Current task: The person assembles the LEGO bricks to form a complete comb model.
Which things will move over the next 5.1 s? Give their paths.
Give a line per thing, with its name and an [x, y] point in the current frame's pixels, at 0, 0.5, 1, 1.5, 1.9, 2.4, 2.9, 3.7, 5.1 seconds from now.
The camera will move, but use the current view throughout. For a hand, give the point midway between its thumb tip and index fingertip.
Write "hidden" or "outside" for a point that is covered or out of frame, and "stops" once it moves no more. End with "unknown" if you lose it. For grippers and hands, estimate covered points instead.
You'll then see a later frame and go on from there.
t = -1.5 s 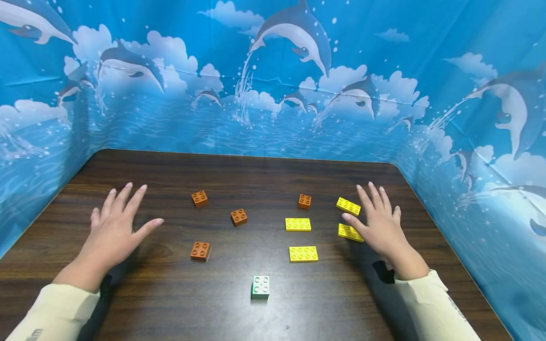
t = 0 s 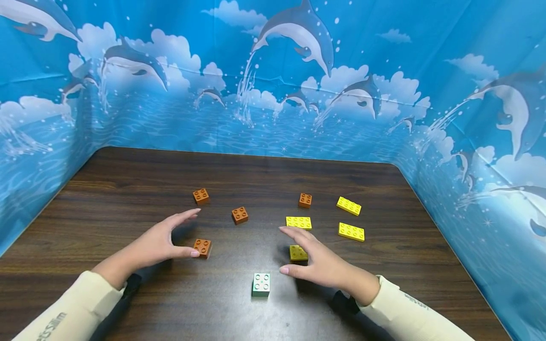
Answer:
brown 2x2 brick: [202, 248] [202, 248] [202, 248] [202, 248] [205, 248] [218, 246] [237, 256] [258, 278] [262, 278]
left hand: [193, 229] [199, 241] [199, 249] [196, 251] [199, 249] [214, 247] [231, 257] [252, 281] [255, 283]
right hand: [274, 247] [260, 271] [254, 283] [256, 287] [257, 289] [257, 289] [257, 289] [259, 290] [256, 284]

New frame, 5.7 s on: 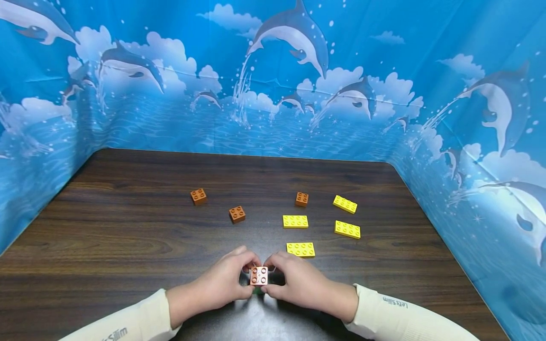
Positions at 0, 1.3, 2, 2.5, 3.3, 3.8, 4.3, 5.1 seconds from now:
yellow 2x4 plate: [300, 249] [300, 249] [300, 249] [300, 249] [298, 251] [289, 248] [280, 263] [272, 278]
right hand: [258, 281] [257, 284] [279, 254] [288, 256] [288, 253] [279, 251] [270, 265] [260, 280]

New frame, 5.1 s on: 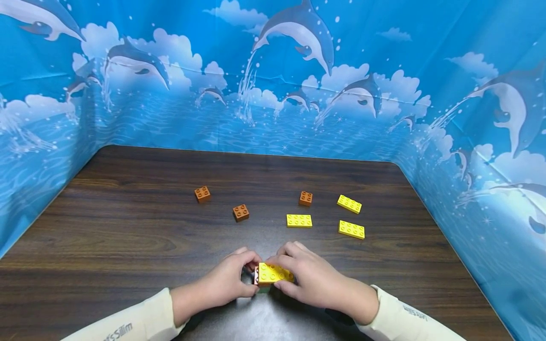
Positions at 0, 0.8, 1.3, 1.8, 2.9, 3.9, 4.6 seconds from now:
left hand: [254, 281] [255, 282] [255, 282] [258, 277] [255, 277] [255, 276] [229, 206]

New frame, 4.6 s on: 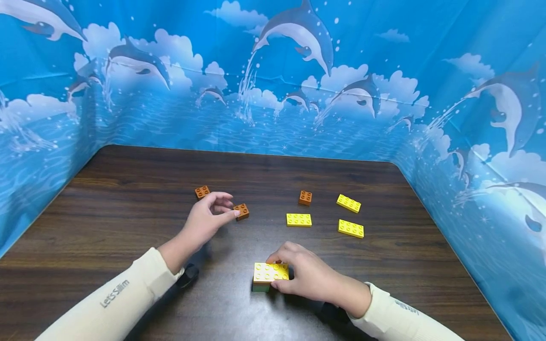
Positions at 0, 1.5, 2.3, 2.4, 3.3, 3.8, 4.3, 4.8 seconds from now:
brown 2x2 brick: [241, 211] [242, 211] [241, 201] [242, 200] [250, 220] [258, 243] [261, 259] [262, 267]
left hand: [229, 205] [235, 213] [235, 202] [236, 201] [244, 222] [251, 245] [255, 262] [256, 270]

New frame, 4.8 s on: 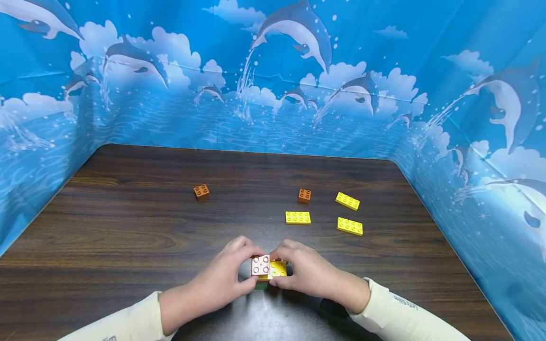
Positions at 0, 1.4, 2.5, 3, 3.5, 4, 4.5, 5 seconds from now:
right hand: [263, 273] [263, 273] [262, 270] [261, 270] [262, 262] [274, 228] [281, 217] [286, 217]

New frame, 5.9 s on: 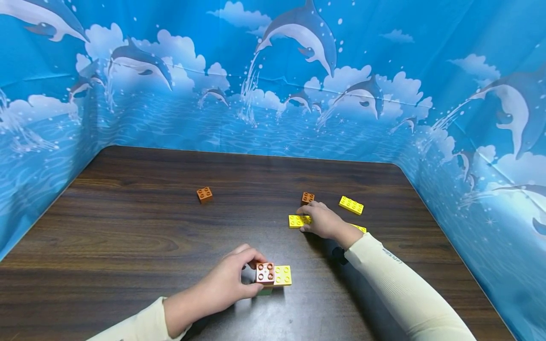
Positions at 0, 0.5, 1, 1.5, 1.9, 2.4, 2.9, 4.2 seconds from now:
yellow 2x4 plate: [301, 221] [301, 221] [299, 217] [296, 220] [294, 225] [292, 234] [289, 250] [277, 269]
right hand: [292, 222] [292, 223] [290, 220] [288, 224] [285, 229] [282, 239] [277, 254] [267, 270]

